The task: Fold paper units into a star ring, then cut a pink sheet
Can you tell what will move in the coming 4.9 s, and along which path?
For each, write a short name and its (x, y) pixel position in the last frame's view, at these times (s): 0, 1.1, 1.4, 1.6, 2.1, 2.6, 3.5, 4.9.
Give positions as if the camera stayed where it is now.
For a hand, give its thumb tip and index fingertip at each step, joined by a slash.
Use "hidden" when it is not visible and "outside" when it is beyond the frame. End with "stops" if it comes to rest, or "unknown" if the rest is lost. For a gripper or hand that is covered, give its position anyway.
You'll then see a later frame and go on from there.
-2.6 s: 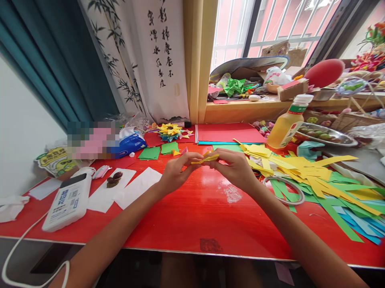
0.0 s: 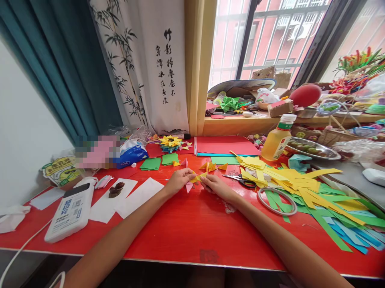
yellow origami star ring section: (199, 178) (201, 174) (199, 174) (198, 175) (198, 174) (195, 178) (199, 176) (205, 172)
folded yellow paper unit: (176, 164) (176, 164) (176, 163) (176, 163) (176, 160) (180, 165) (191, 178) (191, 178)
left hand: (198, 174)/(197, 178) (198, 175)/(195, 180) (182, 165)/(183, 164) (176, 167)/(179, 162) (176, 166)/(178, 157) (181, 167)/(184, 164) (193, 170)/(194, 173) (185, 167)/(189, 165)
right hand: (202, 176)/(208, 188) (202, 174)/(207, 185) (202, 174)/(206, 186) (201, 174)/(206, 187) (200, 177)/(204, 187) (197, 184)/(201, 190) (201, 177)/(204, 186) (208, 175)/(206, 172)

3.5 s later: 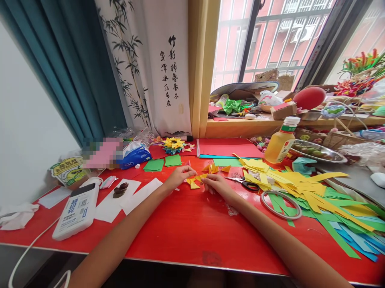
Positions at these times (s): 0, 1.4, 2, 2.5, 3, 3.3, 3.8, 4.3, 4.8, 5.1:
yellow origami star ring section: (202, 178) (208, 174) (207, 172) (209, 172) (209, 174) (210, 170) (207, 173) stops
folded yellow paper unit: (192, 184) (192, 184) (192, 184) (192, 184) (195, 180) (195, 171) (200, 172) (194, 169) (196, 170) (199, 170)
folded pink paper unit: (193, 185) (193, 185) (193, 185) (193, 185) (189, 176) (185, 179) (200, 179) stops
left hand: (196, 172)/(197, 175) (188, 168)/(192, 167) (189, 164)/(191, 165) (186, 165)/(189, 168) (194, 182)/(194, 176) (194, 172)/(194, 168) (199, 176)/(200, 173) (197, 171)/(197, 169) (198, 171)/(196, 171) (200, 174)/(199, 173)
right hand: (203, 179)/(207, 188) (210, 177)/(209, 174) (210, 176)/(204, 173) (211, 174)/(206, 169) (208, 174)/(209, 173) (211, 172)/(209, 169) (206, 175)/(203, 173) (210, 174)/(204, 171) stops

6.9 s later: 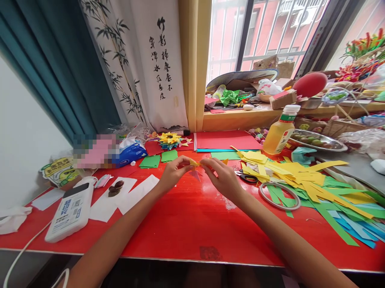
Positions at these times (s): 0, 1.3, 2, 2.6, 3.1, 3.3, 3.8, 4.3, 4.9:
right hand: (206, 168)/(200, 164) (205, 169)/(201, 164) (205, 167)/(202, 170) (205, 170)/(201, 172) (204, 169)/(201, 172) (205, 169)/(203, 172) (202, 168)/(199, 166) (206, 164)/(204, 166) (205, 165)/(205, 168)

